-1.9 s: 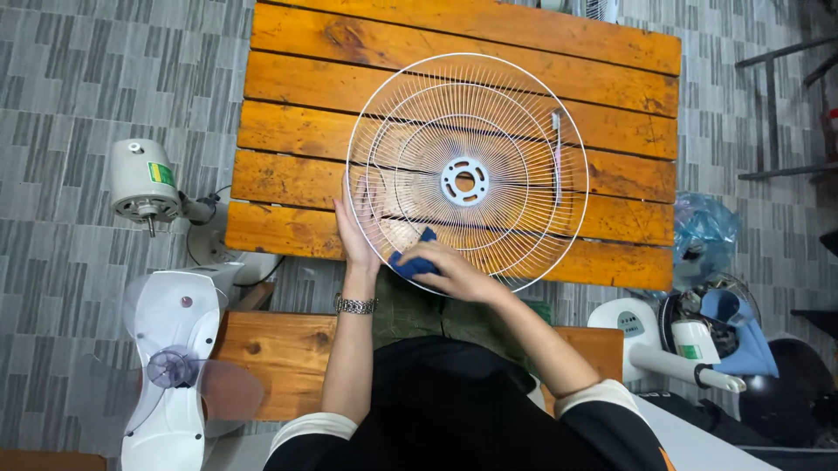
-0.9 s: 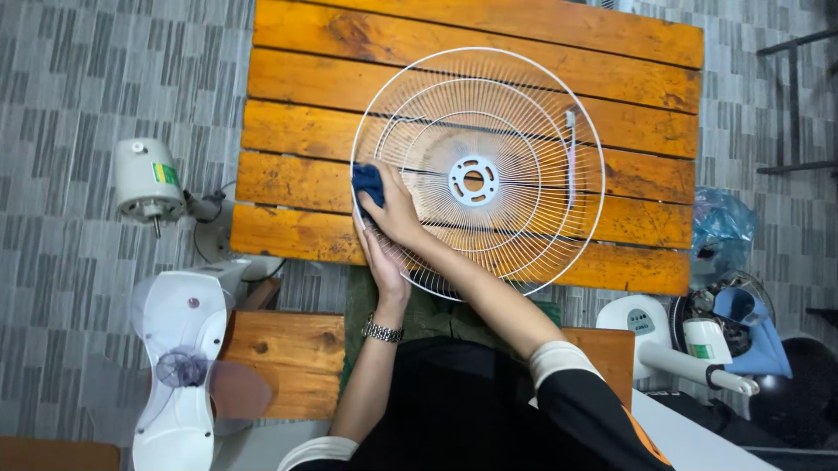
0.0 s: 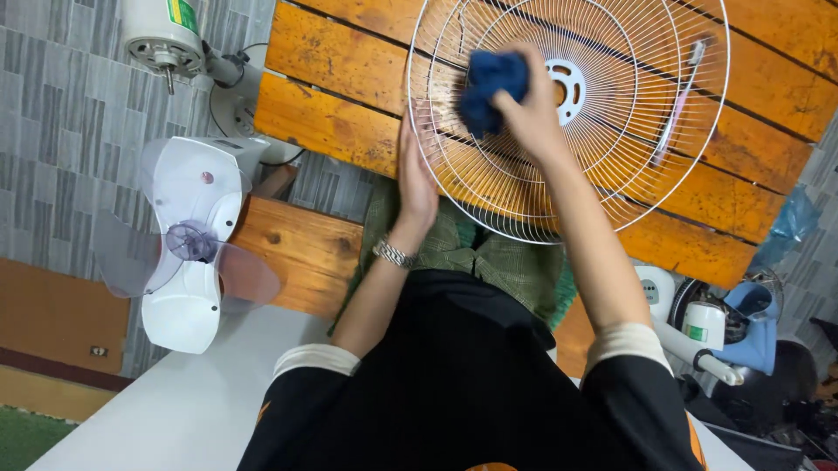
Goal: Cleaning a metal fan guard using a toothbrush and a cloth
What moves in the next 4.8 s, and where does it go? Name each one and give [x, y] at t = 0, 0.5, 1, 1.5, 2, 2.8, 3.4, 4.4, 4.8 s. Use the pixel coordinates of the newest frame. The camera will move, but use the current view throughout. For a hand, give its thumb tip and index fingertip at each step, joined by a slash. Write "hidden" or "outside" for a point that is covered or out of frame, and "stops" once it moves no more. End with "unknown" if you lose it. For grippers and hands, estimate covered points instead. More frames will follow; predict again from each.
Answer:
white wire fan guard: [557, 92] [552, 88] [558, 88] [555, 87] [566, 94] [557, 91] [560, 76] [565, 68] [568, 66]
dark blue cloth: [492, 89] [454, 153] [498, 176] [432, 102] [502, 205] [435, 124] [516, 161] [466, 158] [529, 154]
left hand: [410, 135]/[406, 108] [405, 129]/[407, 103] [401, 69]/[406, 39] [430, 134]/[411, 105] [428, 94]/[418, 60] [416, 130]/[408, 101] [397, 65]/[402, 31] [416, 85]/[404, 60] [417, 76]/[407, 49]
right hand: [498, 101]/[497, 57] [459, 168]/[440, 152] [505, 183]/[496, 151] [428, 111]/[428, 74] [503, 213]/[489, 185] [442, 142]/[437, 117] [539, 160]/[529, 147] [462, 166]/[451, 142] [520, 162]/[521, 119]

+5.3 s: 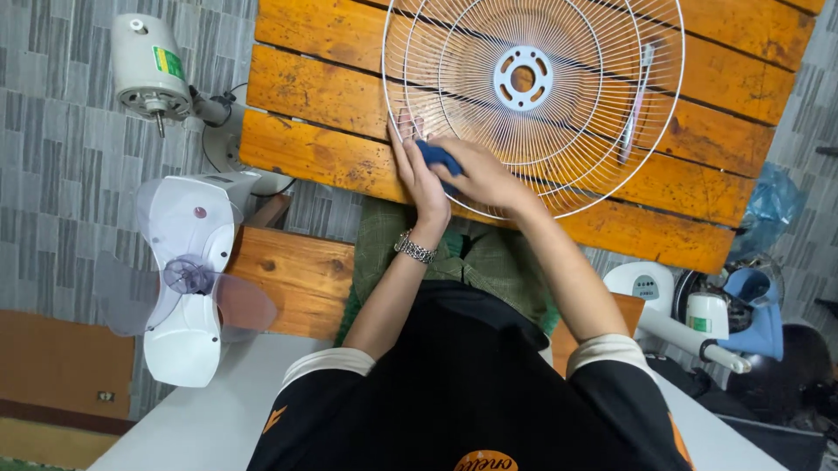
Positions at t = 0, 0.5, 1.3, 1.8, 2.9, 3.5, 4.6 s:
dark blue cloth: [439, 162] [542, 183] [461, 185] [609, 172] [533, 106] [528, 98] [521, 87]
left hand: [405, 142]/[386, 125] [392, 105]/[383, 78] [402, 124]/[384, 101] [404, 130]/[379, 102] [399, 135]/[378, 102] stops
right hand: [434, 172]/[425, 147] [535, 181]/[532, 170] [463, 191]/[451, 171] [614, 168]/[617, 148] [500, 95]/[503, 76] [510, 95]/[511, 71] [517, 79]/[523, 65]

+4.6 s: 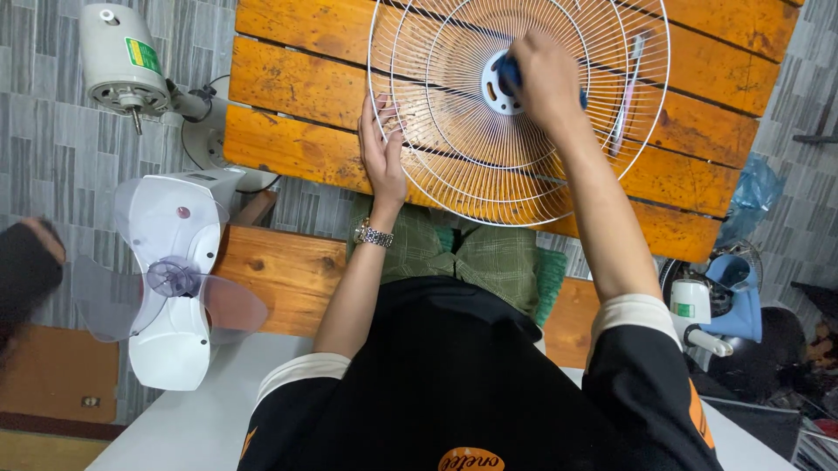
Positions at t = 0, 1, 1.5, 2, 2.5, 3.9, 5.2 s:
dark blue cloth: [519, 79] [538, 103] [537, 131] [547, 119] [551, 107] [663, 149] [688, 190]
right hand: [514, 70]/[521, 55] [531, 78]/[539, 70] [508, 118]/[512, 100] [548, 97]/[557, 83] [545, 83]/[556, 73] [710, 119]/[711, 114] [615, 141]/[642, 118]

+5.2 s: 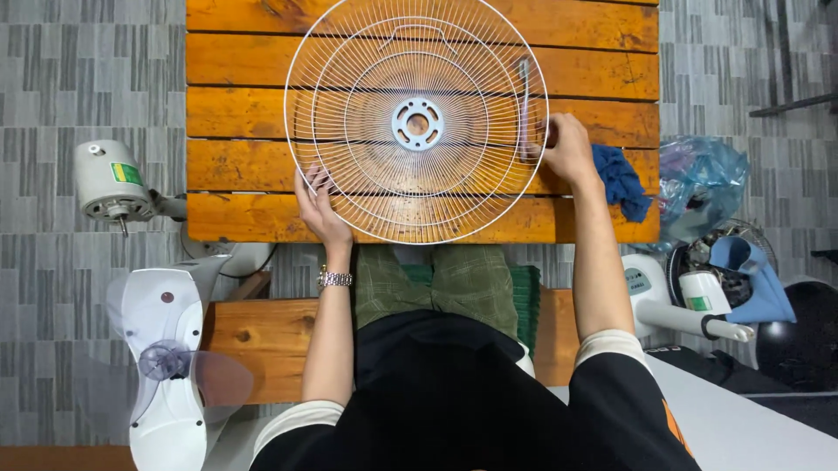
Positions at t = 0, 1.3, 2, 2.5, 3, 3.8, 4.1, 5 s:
white wire fan guard: [418, 124] [403, 132] [403, 118] stops
pink and white toothbrush: [525, 110] [439, 126] [448, 115] [434, 120] [439, 126] [434, 120] [425, 123] [438, 119]
right hand: [529, 151]/[545, 127] [470, 156]/[448, 130] [465, 140]/[449, 121] [454, 146]/[436, 122] [458, 153]/[439, 130] [451, 143]/[433, 122] [441, 150]/[420, 127] [448, 150]/[435, 133]

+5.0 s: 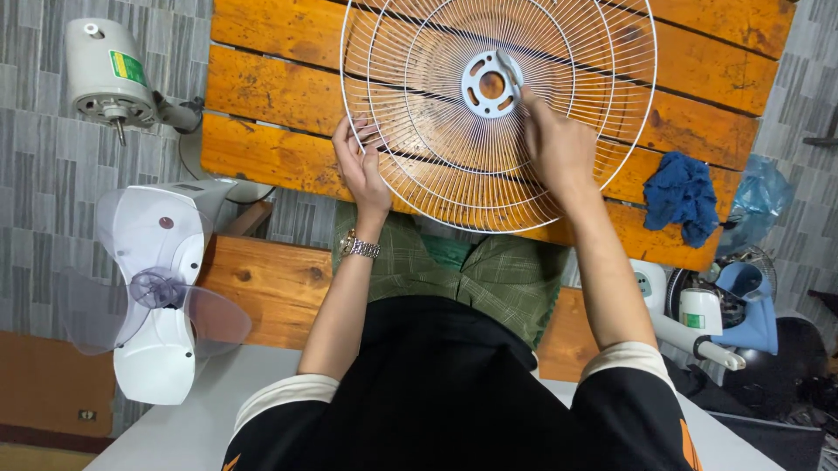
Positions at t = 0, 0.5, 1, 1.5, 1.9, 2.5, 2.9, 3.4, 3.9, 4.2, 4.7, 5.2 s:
pink and white toothbrush: [520, 89] [503, 107] [502, 111] [493, 105] [493, 112] [496, 102] [496, 111] [492, 100] [493, 104] [492, 108] [518, 132] [507, 132]
right hand: [523, 130]/[514, 106] [519, 141]/[504, 113] [515, 141]/[505, 120] [510, 137]/[496, 113] [513, 147]/[495, 122] [513, 135]/[498, 111] [518, 150]/[500, 119] [515, 142]/[496, 112] [521, 148]/[496, 115] [521, 148]/[495, 116] [536, 165]/[523, 145] [521, 162]/[517, 156]

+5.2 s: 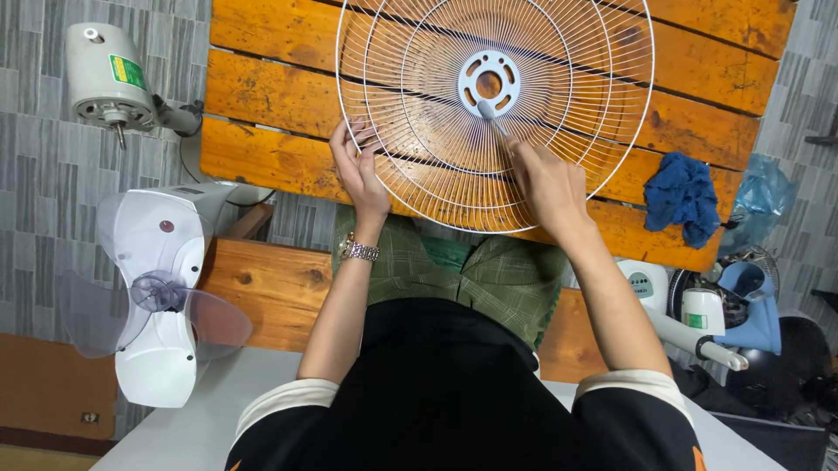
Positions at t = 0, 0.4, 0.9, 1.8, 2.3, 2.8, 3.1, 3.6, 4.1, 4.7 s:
pink and white toothbrush: [504, 135] [502, 124] [494, 119] [500, 142] [517, 130] [521, 110] [523, 107] [522, 105] [689, 134] [626, 167]
right hand: [518, 164]/[514, 158] [517, 153]/[512, 146] [509, 149]/[505, 142] [515, 173]/[512, 162] [531, 156]/[530, 148] [531, 146]/[532, 138] [536, 138]/[537, 132] [532, 139]/[532, 130] [667, 186]/[679, 158] [709, 218]/[712, 222]

